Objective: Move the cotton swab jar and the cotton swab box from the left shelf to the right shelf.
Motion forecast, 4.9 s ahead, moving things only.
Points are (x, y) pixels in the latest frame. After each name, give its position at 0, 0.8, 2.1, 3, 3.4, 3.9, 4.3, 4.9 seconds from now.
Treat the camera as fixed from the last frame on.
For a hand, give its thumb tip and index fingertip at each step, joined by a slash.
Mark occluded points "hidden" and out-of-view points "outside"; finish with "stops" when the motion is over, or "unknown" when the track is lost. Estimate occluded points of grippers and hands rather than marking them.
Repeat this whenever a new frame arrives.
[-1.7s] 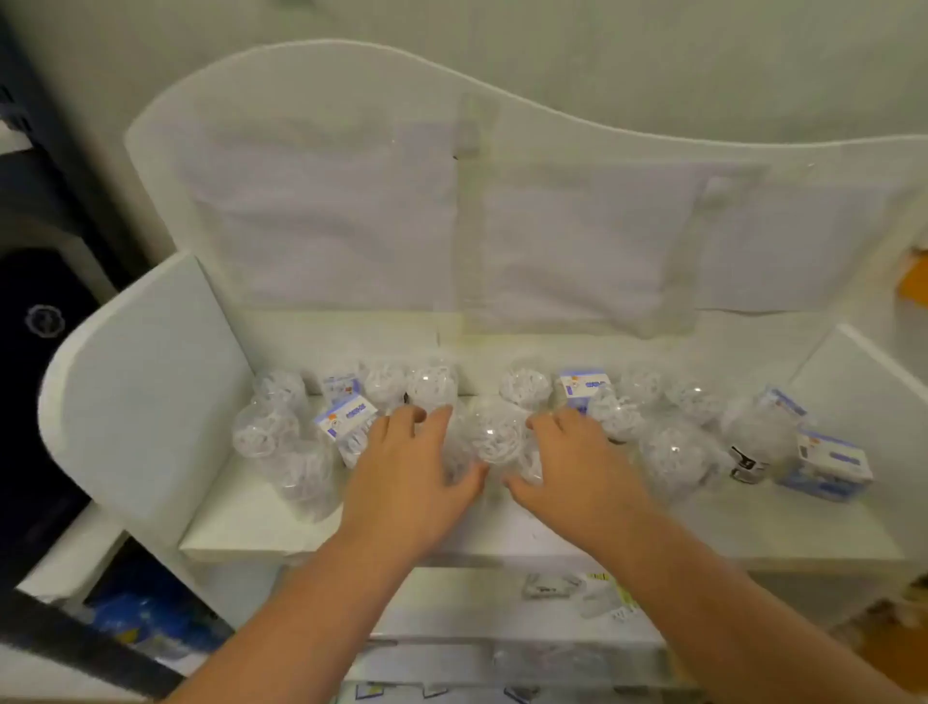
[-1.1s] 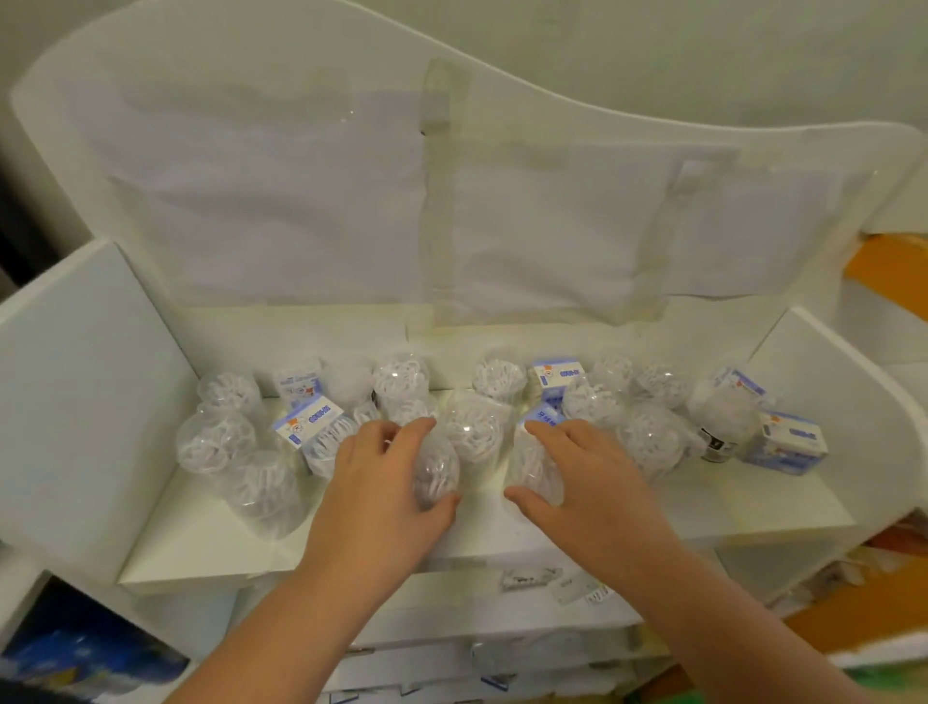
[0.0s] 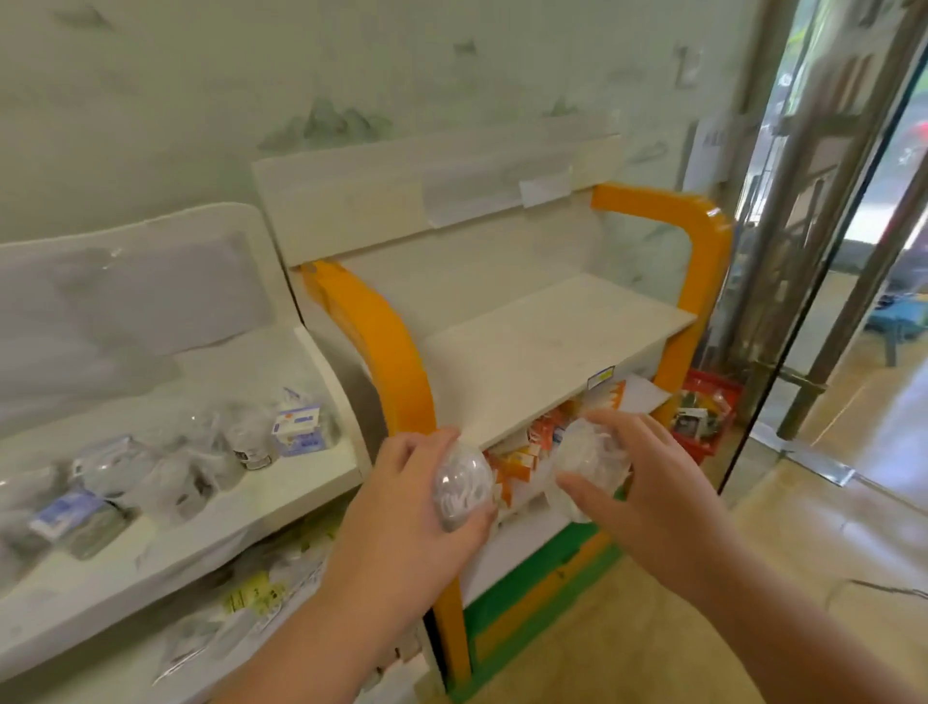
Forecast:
clear round cotton swab jar: (464, 486) (517, 343) (485, 309) stops
small clear cotton swab jar: (583, 464) (582, 318) (459, 331) (400, 340) stops
left hand: (504, 514)/(468, 421) (531, 344)/(510, 306) (463, 374)/(429, 356) (474, 355)/(444, 330) (513, 353)/(483, 324) (407, 528)/(345, 484) (262, 593)/(187, 558) (22, 594)/outside
right hand: (559, 485)/(577, 411) (568, 326)/(571, 291) (461, 337)/(447, 316) (453, 333)/(441, 311) (514, 341)/(498, 313) (467, 460)/(438, 413) (337, 503)/(308, 456) (145, 506)/(131, 457)

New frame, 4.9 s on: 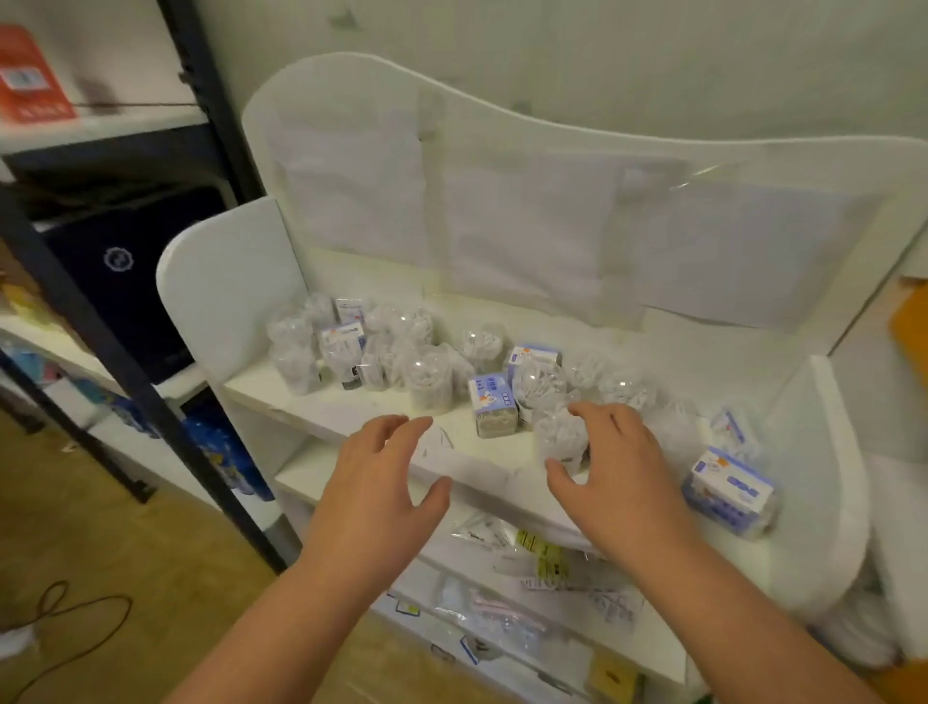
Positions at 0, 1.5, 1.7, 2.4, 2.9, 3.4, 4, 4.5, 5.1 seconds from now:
clear round cotton swab jar: (429, 377) (518, 443) (617, 545) outside outside outside outside outside outside
clear round cotton swab jar: (560, 438) (624, 543) outside hidden hidden outside outside outside outside
left hand: (447, 474)/(427, 408) (522, 481)/(521, 397) (637, 610)/(630, 491) outside outside outside outside outside outside
right hand: (549, 463)/(566, 404) (572, 538)/(647, 492) outside unknown

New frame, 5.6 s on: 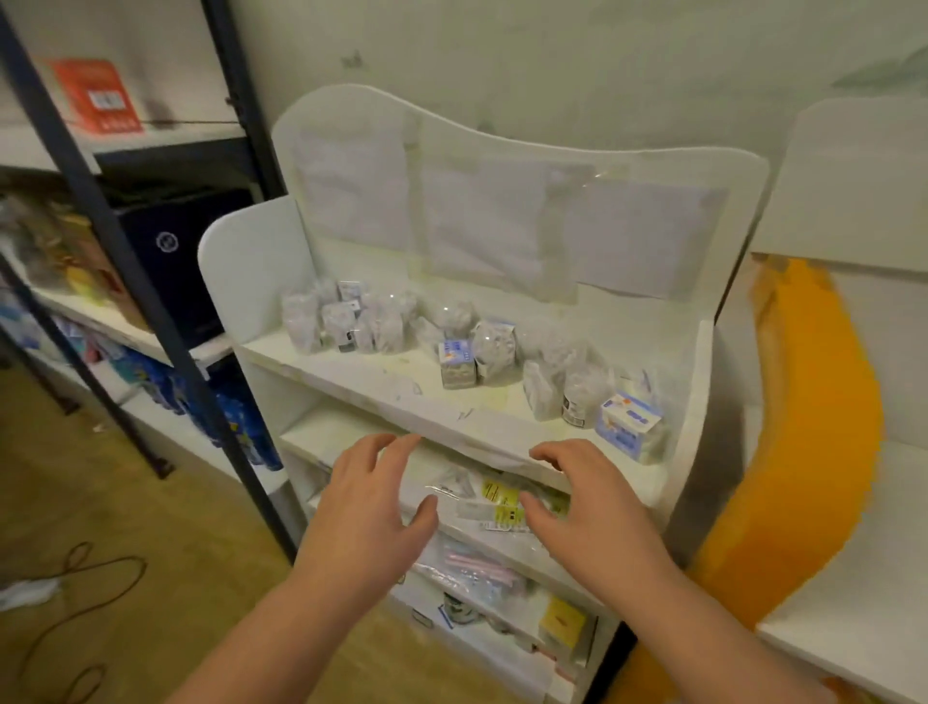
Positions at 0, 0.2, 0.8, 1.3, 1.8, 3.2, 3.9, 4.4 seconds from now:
blue and white cotton swab box: (457, 363) (457, 363) (464, 359) (453, 383) (455, 357) outside outside outside
round cotton swab jar with black label: (496, 350) (496, 350) (496, 354) (497, 359) (514, 346) outside outside hidden
left hand: (436, 493)/(415, 425) (409, 421)/(390, 367) (468, 377)/(468, 336) (444, 391)/(459, 353) (455, 374)/(461, 331) outside outside outside
right hand: (523, 492)/(525, 452) (502, 404)/(511, 374) (478, 357)/(501, 321) (468, 352)/(503, 320) (477, 339)/(520, 301) outside outside outside

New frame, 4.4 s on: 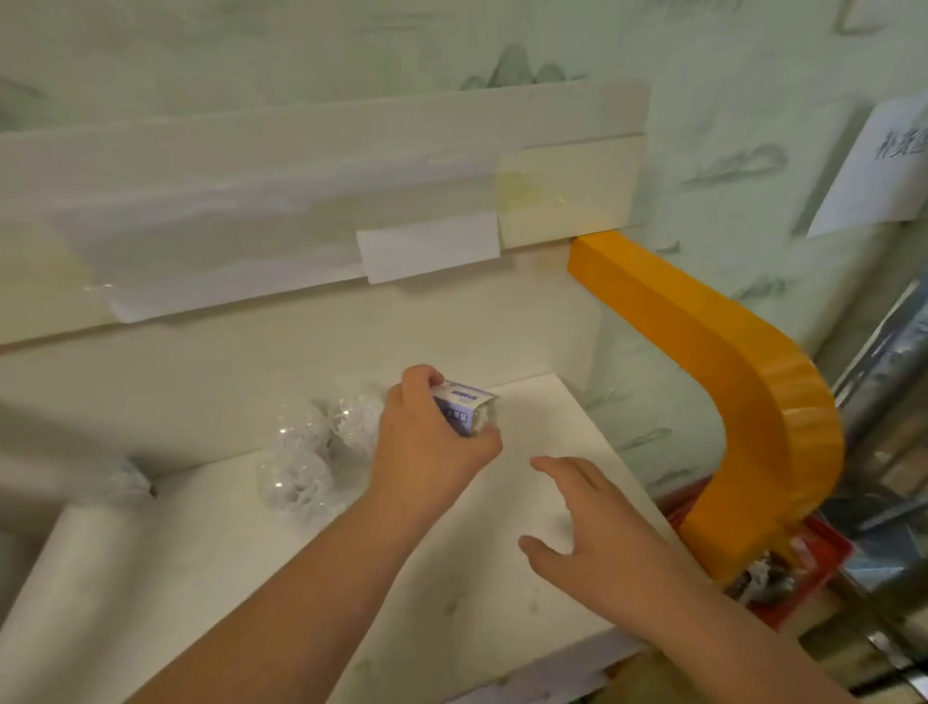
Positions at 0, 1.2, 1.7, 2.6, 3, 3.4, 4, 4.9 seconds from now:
blue and white cotton swab box: (464, 408) (480, 397) stops
left hand: (499, 430)/(445, 379) (343, 453)/(295, 405) outside unknown
right hand: (519, 534)/(529, 449) (383, 561)/(369, 467) outside outside outside outside outside unknown

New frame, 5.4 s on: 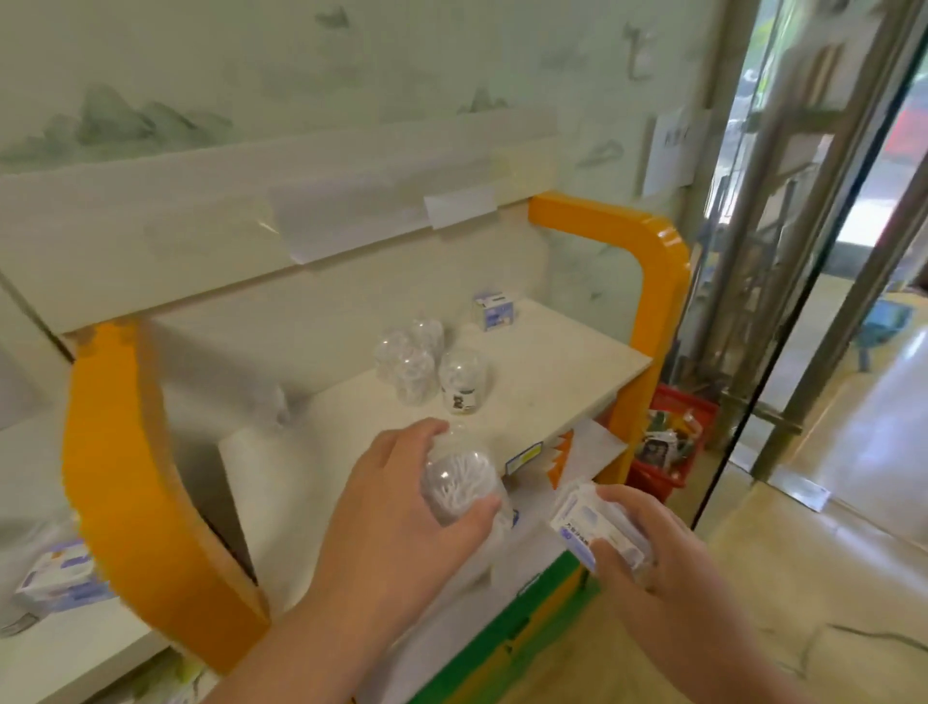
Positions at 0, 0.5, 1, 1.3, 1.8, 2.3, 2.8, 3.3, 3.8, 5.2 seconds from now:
clear round cotton swab jar: (464, 486) (496, 307) (461, 335) (459, 340) (462, 342) (464, 336) (465, 343) stops
flat clear cotton swab box: (597, 530) (610, 379) (567, 321) (540, 304) (513, 298) stops
left hand: (503, 509)/(461, 421) (516, 323)/(488, 282) (482, 345)/(459, 320) (486, 346)/(455, 316) (486, 340)/(453, 307) (491, 331)/(452, 305) (460, 332)/(409, 314) (325, 523)/(219, 494) outside outside
right hand: (590, 549)/(587, 497) (599, 383)/(600, 346) (568, 324)/(566, 302) (550, 311)/(540, 292) (529, 303)/(510, 288) (537, 299)/(529, 276) (518, 333)/(508, 303) (361, 474)/(327, 422) outside outside

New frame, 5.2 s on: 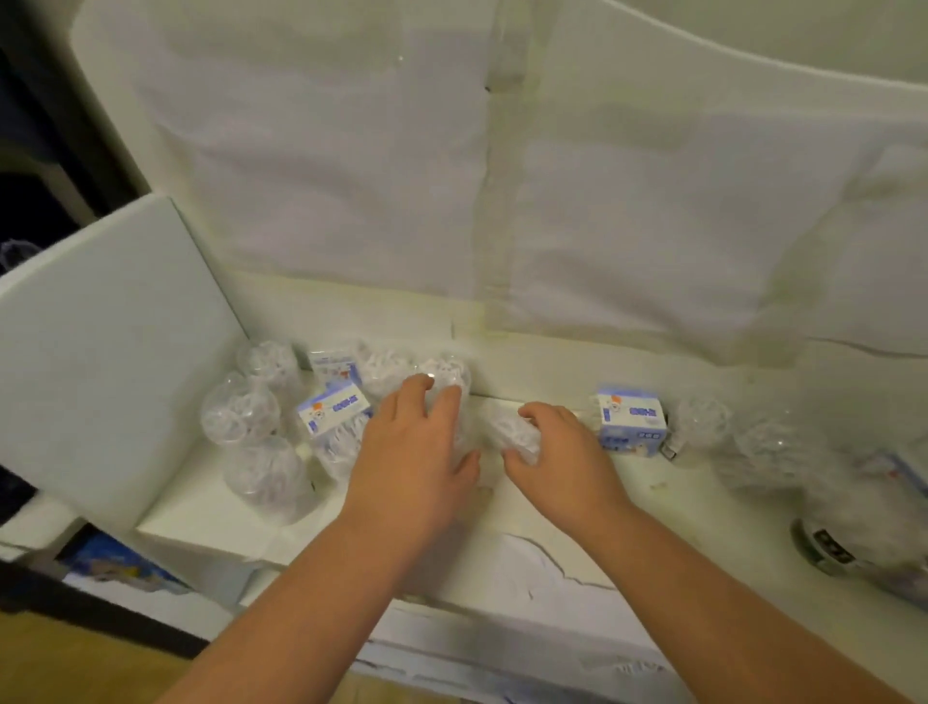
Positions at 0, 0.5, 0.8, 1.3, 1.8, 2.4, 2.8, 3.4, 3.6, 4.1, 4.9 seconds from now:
small clear cotton swab jar: (455, 433) (495, 451) (743, 544) hidden outside outside outside outside outside stops
flat clear cotton swab box: (510, 431) (626, 459) outside hidden hidden outside outside outside outside outside outside
left hand: (472, 461)/(453, 399) (520, 484)/(501, 407) (787, 586)/(774, 470) unknown
right hand: (510, 453)/(516, 419) (601, 479)/(607, 469) outside unknown

